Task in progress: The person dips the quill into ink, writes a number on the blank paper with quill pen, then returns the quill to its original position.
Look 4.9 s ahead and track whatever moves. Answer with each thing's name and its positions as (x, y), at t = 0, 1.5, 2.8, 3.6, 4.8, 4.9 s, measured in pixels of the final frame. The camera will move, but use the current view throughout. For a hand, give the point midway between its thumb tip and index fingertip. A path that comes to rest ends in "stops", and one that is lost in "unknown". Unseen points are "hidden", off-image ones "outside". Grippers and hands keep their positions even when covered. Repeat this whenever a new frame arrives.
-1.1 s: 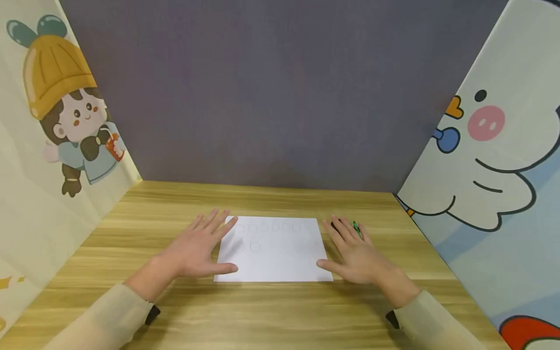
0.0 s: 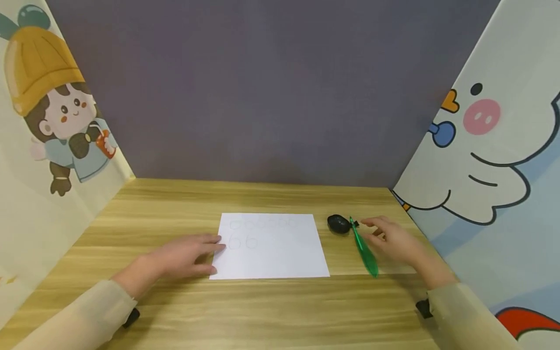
green quill pen: (364, 248) (364, 248) (368, 247) hidden (384, 218) (384, 218)

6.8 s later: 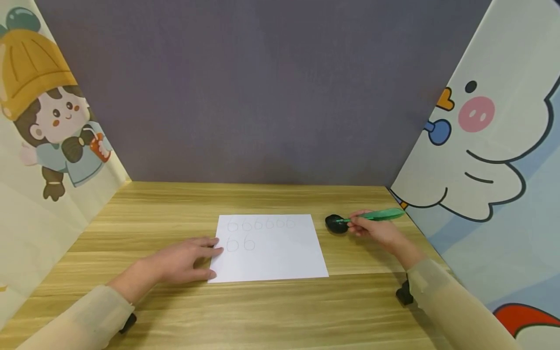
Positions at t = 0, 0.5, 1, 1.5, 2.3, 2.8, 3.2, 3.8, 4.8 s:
green quill pen: (370, 217) (360, 217) (342, 221) (325, 220) (308, 221) (302, 222) (297, 223) stops
right hand: (354, 220) (343, 219) (326, 223) (310, 224) (292, 225) (287, 228) (282, 229) stops

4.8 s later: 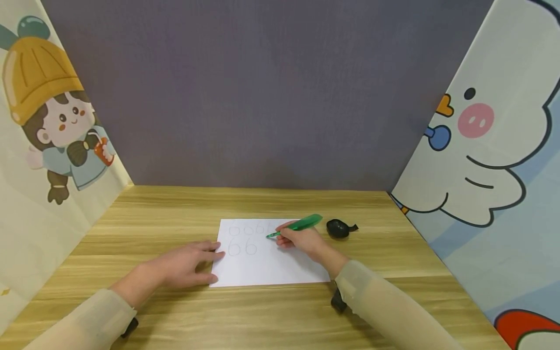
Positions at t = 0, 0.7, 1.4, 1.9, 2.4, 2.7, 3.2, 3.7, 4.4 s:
right hand: (280, 233) (279, 234) (278, 237) (277, 238) (277, 241) (278, 243) (279, 245) (283, 245) (288, 242)

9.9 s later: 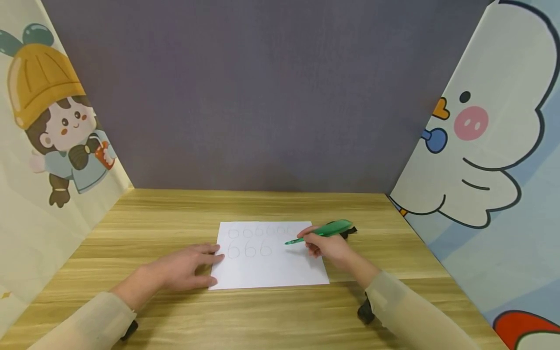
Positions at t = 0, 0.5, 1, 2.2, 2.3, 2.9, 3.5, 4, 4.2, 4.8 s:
green quill pen: (319, 232) (332, 233) (340, 232) (338, 235) (338, 235) (355, 237) (360, 239) (360, 245) (361, 249) (361, 252)
right hand: (304, 238) (317, 238) (323, 237) (339, 224) (339, 222) (352, 223) (362, 229) (362, 237) (363, 240) (362, 244)

